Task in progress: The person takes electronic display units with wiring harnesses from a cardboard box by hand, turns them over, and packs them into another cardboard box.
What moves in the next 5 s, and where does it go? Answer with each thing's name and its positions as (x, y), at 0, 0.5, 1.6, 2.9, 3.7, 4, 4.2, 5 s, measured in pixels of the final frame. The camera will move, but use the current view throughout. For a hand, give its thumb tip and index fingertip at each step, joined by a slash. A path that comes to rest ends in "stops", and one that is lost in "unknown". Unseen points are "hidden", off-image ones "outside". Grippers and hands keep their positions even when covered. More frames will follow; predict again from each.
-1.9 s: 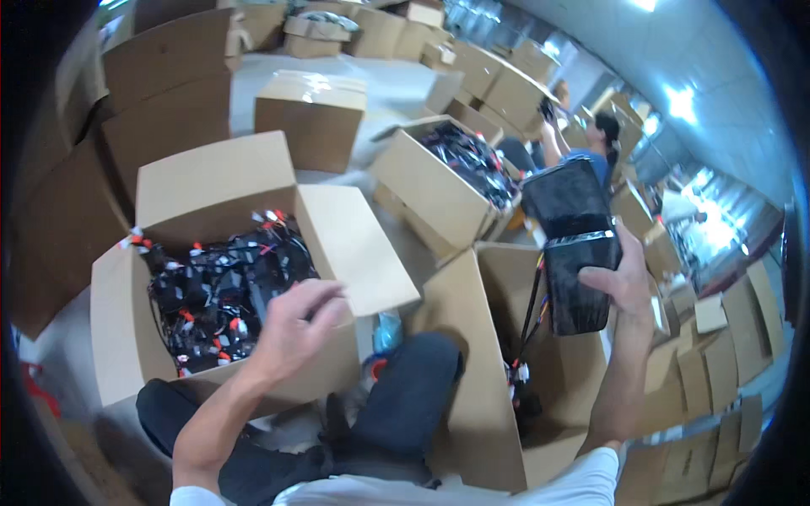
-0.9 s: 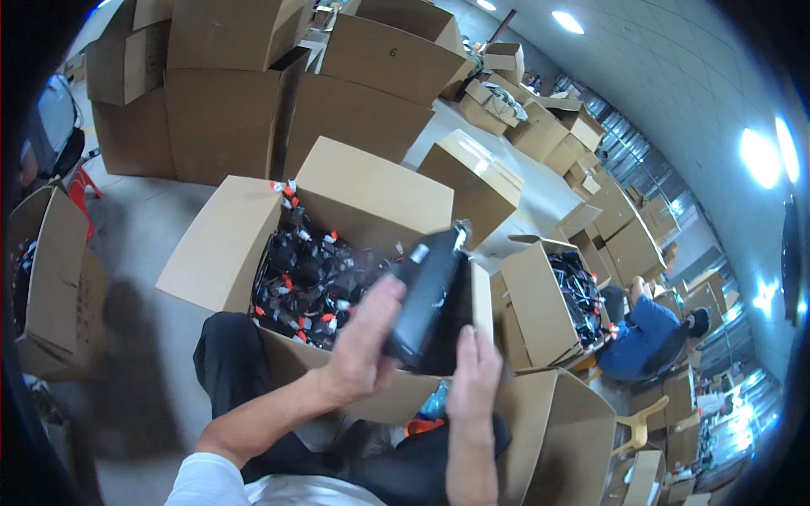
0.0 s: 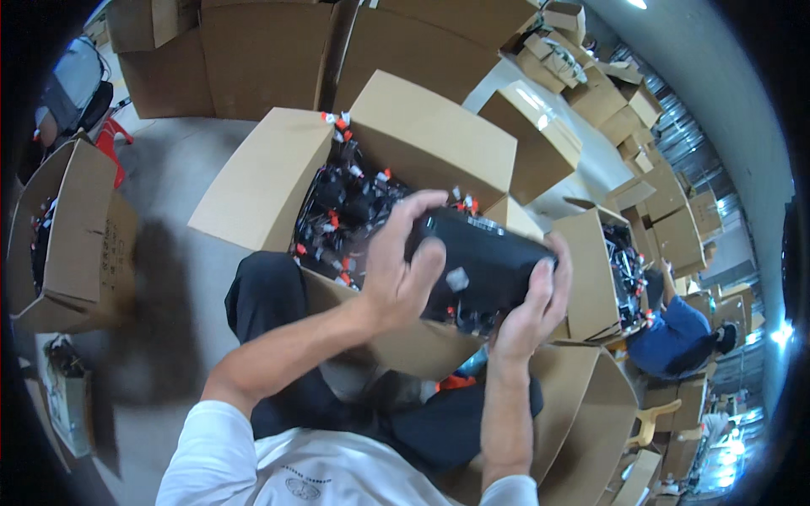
pair of black display units with wiring: (478, 268) (467, 171) (425, 267) hidden hidden hidden hidden hidden
black display unit with wiring: hidden hidden hidden hidden hidden hidden (681, 380) (434, 227)
black display unit with wiring: hidden hidden hidden (496, 473) (567, 451) (608, 431) (642, 412) (536, 331)
left hand: (446, 242)/(433, 194) (457, 180)/(450, 184) (389, 252)/(381, 259) (409, 294)/(399, 292) (415, 293)/(405, 293) (420, 299)/(411, 297) (421, 285)/(417, 283) (421, 212)/(421, 203)
right hand: (545, 263)/(554, 238) (474, 234)/(464, 214) (465, 273)/(471, 261) (506, 472)/(506, 472) (471, 270)/(488, 243) (600, 311)/(617, 300) (675, 420)/(691, 418) (565, 294)/(584, 276)

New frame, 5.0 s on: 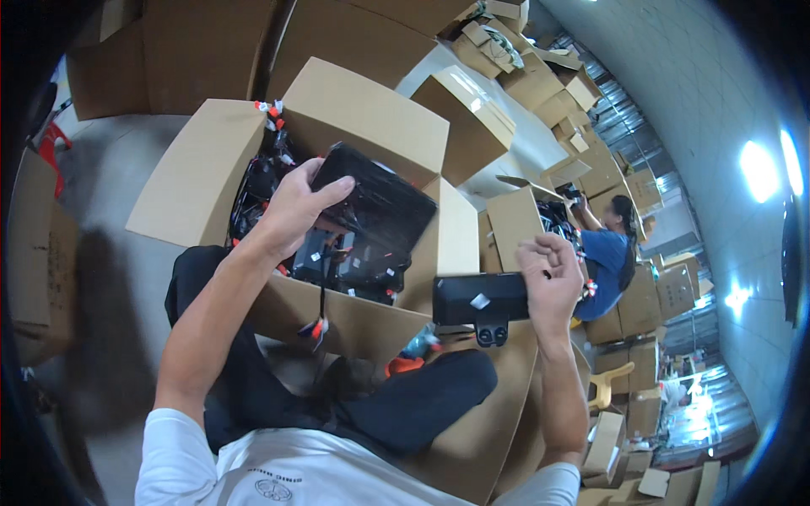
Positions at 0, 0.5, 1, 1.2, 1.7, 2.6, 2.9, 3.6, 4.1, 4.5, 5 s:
black display unit with wiring: (373, 202) (399, 241) (400, 202) (333, 160) (321, 239) hidden hidden hidden hidden hidden hidden
black display unit with wiring: (482, 300) (403, 256) (415, 179) (342, 147) (322, 227) hidden hidden hidden hidden hidden hidden
pair of black display units with wiring: hidden hidden hidden hidden hidden hidden (455, 457) (538, 438) (629, 400) (519, 275) (412, 279)
left hand: (360, 188)/(360, 180) (395, 253)/(381, 223) (408, 203)/(396, 170) (346, 153)/(338, 151) (294, 235)/(288, 238) (327, 249)/(318, 240) (329, 280)/(322, 272) (334, 281)/(328, 274) (414, 277)/(416, 264) (514, 293)/(508, 266) (406, 273)/(391, 203)
right hand: (509, 262)/(526, 243) (468, 228)/(469, 222) (467, 159)/(440, 151) (364, 262)/(360, 251) (387, 238)/(387, 228) (536, 429)/(537, 433) (469, 457)/(467, 460) (458, 462)/(469, 454) (625, 413)/(639, 389) (565, 293)/(579, 240) (470, 281)/(447, 268)

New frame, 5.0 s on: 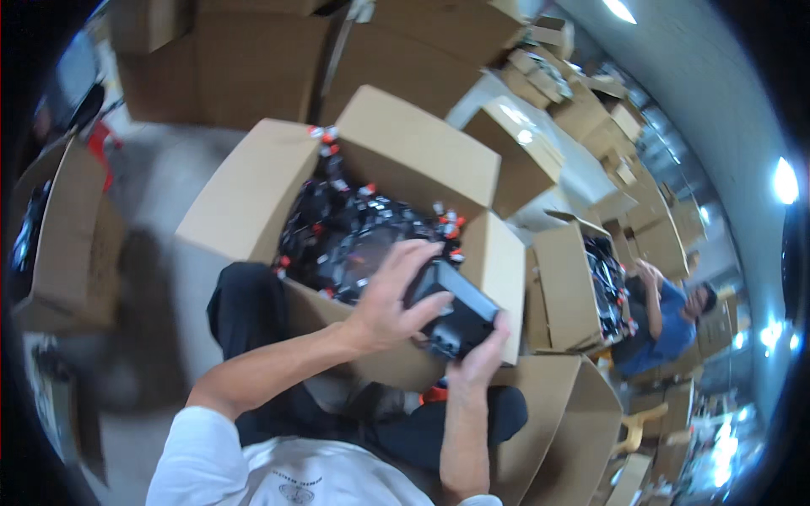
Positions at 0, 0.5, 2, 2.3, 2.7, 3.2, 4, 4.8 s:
pair of black display units with wiring: (451, 310) (401, 205) hidden hidden hidden hidden hidden hidden
pair of black display units with wiring: hidden hidden hidden hidden hidden (535, 442) (571, 367) (449, 330)
left hand: (444, 304)/(434, 238) (403, 231)/(407, 212) (299, 256)/(316, 227) (384, 285)/(367, 296) (419, 355)/(414, 347) (430, 364)/(429, 354) (555, 375)/(582, 303) (415, 274)/(470, 307)
right hand: (507, 315)/(485, 300) (415, 273)/(410, 260) (534, 300)/(536, 296) (605, 427)/(603, 426) (500, 455)/(525, 443) (537, 435)/(533, 438) (648, 381)/(630, 387) (446, 388)/(459, 355)

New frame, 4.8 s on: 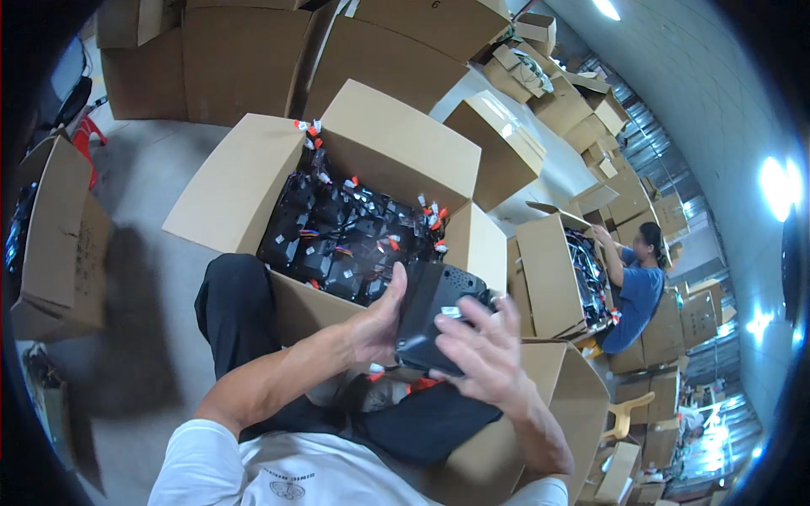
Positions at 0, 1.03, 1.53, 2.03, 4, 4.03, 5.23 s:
pair of black display units with wiring: (440, 316) (464, 161) (430, 196) (375, 249) hidden hidden hidden
left hand: (405, 263)/(458, 295) (446, 197)/(431, 140) (396, 201)/(412, 178) (347, 124)/(334, 94) (431, 352)/(428, 335) (433, 352)/(429, 335) (528, 305)/(522, 292)
right hand: (440, 373)/(453, 339) (517, 157)/(538, 128) (453, 182)/(438, 189) (400, 229)/(391, 235) (514, 351)/(507, 354) (513, 353)/(506, 355) (617, 339)/(635, 326)

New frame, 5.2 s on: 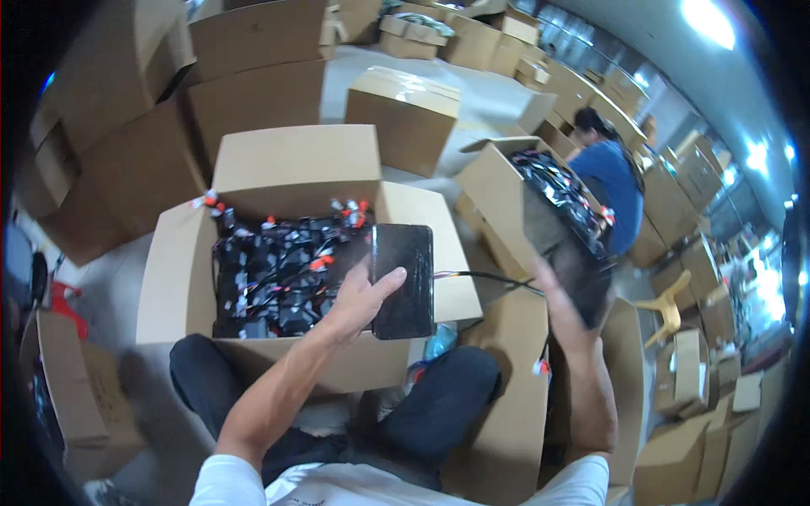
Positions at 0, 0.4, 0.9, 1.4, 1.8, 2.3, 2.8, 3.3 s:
black display unit with wiring: (402, 281) (307, 311) (248, 251) (270, 306) (280, 335) hidden hidden hidden
black display unit with wiring: (576, 272) (314, 306) (247, 244) (269, 300) (279, 332) hidden hidden hidden
left hand: (404, 275)/(404, 261) (301, 297)/(321, 284) (229, 253)/(243, 237) (239, 227)/(259, 232) (253, 257)/(251, 257) (277, 341)/(267, 341) (326, 326)/(305, 338) (331, 325)/(312, 337)
right hand: (532, 266)/(551, 237) (340, 314)/(313, 291) (279, 257)/(292, 242) (293, 284)/(296, 289) (289, 328)/(295, 327) (415, 268)/(420, 251) (526, 374)/(534, 370) (525, 382)/(543, 365)

